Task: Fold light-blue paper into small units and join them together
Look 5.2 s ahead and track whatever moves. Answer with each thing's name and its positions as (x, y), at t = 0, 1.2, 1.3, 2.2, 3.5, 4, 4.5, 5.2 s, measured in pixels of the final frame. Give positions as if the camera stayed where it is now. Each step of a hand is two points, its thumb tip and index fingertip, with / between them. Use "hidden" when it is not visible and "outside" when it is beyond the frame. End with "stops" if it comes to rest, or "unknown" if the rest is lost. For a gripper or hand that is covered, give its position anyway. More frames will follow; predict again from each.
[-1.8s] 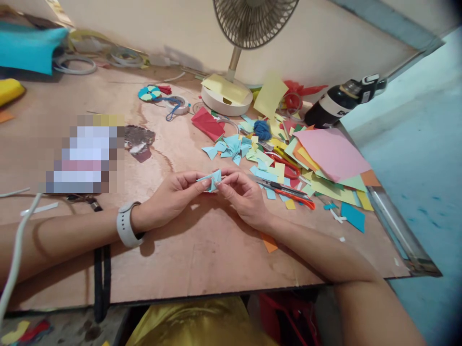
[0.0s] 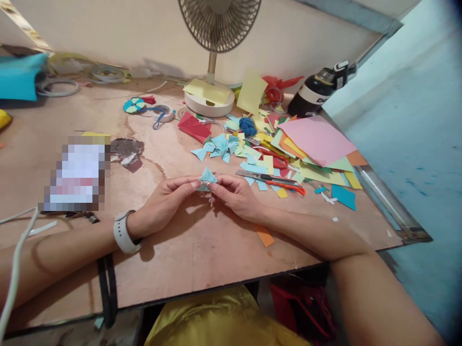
light-blue folded paper unit: (206, 180) (209, 192) (206, 189) (206, 187) (206, 195) (207, 212) (208, 218) (200, 231)
left hand: (202, 182)/(211, 184) (211, 189)/(200, 206) (209, 187)/(199, 203) (205, 189)/(201, 184) (210, 196)/(213, 201) (213, 220)/(212, 235) (213, 227)/(215, 245) (205, 237)/(199, 264)
right hand: (207, 187)/(212, 197) (212, 183)/(215, 197) (212, 181)/(213, 198) (212, 187)/(212, 182) (210, 191)/(221, 202) (211, 215)/(220, 225) (211, 227)/(223, 230) (200, 242)/(212, 246)

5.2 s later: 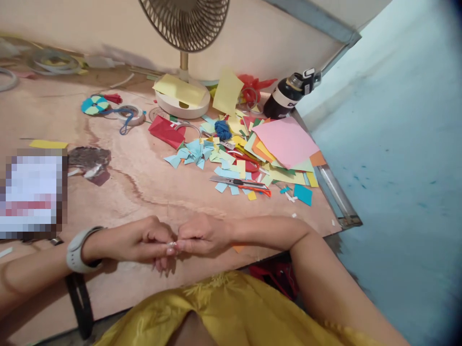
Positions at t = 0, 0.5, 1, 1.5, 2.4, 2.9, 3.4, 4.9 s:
light-blue folded paper unit: (172, 246) (176, 226) (171, 214) (169, 203) (107, 183) stops
bunch of light-blue folded paper pieces: (193, 153) (193, 153) (193, 153) (193, 153) (172, 177) (171, 181) stops
left hand: (176, 252)/(171, 275) (177, 233)/(163, 248) (173, 203)/(174, 209) (171, 196)/(176, 196) (156, 173)/(159, 170) (159, 178)/(163, 176) (166, 189)/(164, 173) (159, 176)/(158, 178)
right hand: (173, 255)/(185, 255) (180, 230)/(195, 231) (173, 210)/(190, 217) (177, 193)/(186, 195) (184, 167)/(173, 150) (171, 185)/(162, 184) (171, 180)/(168, 175) (185, 178)/(184, 169)

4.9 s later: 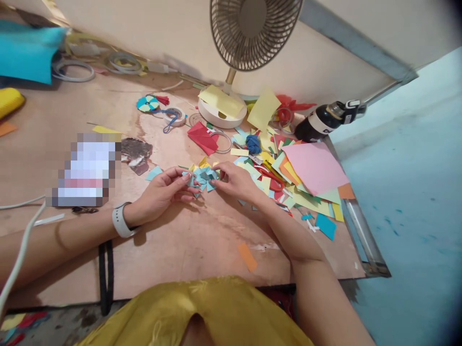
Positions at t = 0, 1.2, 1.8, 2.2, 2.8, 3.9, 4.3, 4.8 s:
light-blue folded paper unit: (203, 178) (195, 179) (197, 178) (200, 179) (197, 181) (198, 181) (201, 179) (195, 184)
left hand: (194, 176)/(191, 177) (198, 190)/(196, 184) (190, 172)/(199, 186) (193, 178)/(195, 161) (193, 176)/(196, 174) (194, 173)/(186, 184) (193, 178)/(195, 180) (192, 175)/(199, 180)
right hand: (212, 182)/(211, 172) (202, 193)/(197, 171) (207, 177)/(206, 176) (207, 176)/(206, 178) (205, 178)/(203, 177) (204, 180)/(209, 167) (205, 183)/(203, 172) (206, 193)/(197, 184)

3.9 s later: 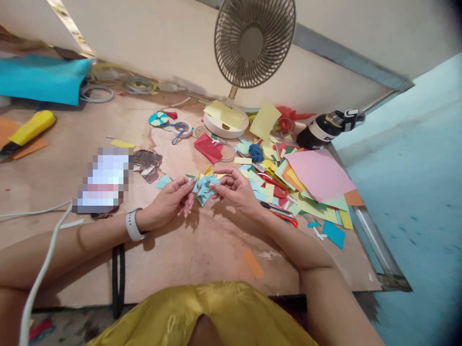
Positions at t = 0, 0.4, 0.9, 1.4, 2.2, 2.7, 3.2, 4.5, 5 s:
left hand: (201, 181)/(194, 192) (200, 185)/(201, 188) (199, 183)/(205, 187) (200, 183)/(205, 189) (201, 183)/(204, 191) (200, 185)/(205, 193) (200, 185)/(204, 194) stops
right hand: (211, 187)/(214, 175) (211, 190)/(209, 180) (212, 200)/(204, 191) (212, 200)/(204, 192) (213, 199)/(202, 192) (211, 195)/(203, 190) stops

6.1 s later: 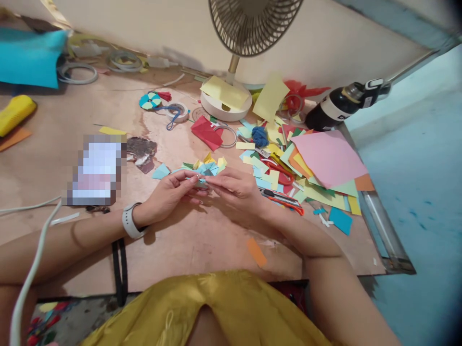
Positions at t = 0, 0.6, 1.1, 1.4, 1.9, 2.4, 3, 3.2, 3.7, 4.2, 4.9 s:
light-blue folded paper unit: (202, 182) (203, 181) (203, 183) (203, 182) (203, 187) stops
left hand: (203, 177)/(203, 180) (203, 179)/(200, 180) (206, 184)/(204, 178) (206, 192)/(206, 176) (205, 196)/(209, 183) (204, 194)/(208, 186) stops

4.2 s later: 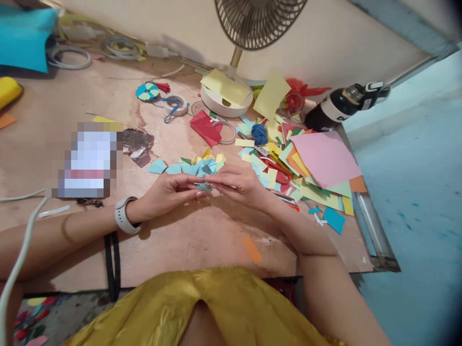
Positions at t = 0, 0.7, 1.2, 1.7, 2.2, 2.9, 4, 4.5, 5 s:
light-blue folded paper unit: (204, 186) (203, 185) (202, 183) (204, 181) (203, 182) (202, 185) (204, 199) (197, 183) (197, 185)
left hand: (204, 195)/(209, 184) (205, 191)/(206, 184) (205, 188)/(200, 180) (205, 180)/(204, 187) (204, 180)/(202, 186) (201, 182)/(201, 188) (206, 208)/(205, 203) (202, 192)/(199, 190) (202, 191)/(198, 190)
right hand: (212, 188)/(201, 182) (205, 183)/(201, 183) (207, 180)/(203, 182) (206, 176)/(204, 177) (206, 178)/(205, 182) (204, 184)/(212, 192) (207, 170)/(209, 174) (212, 178)/(208, 180) (206, 173)/(205, 164)

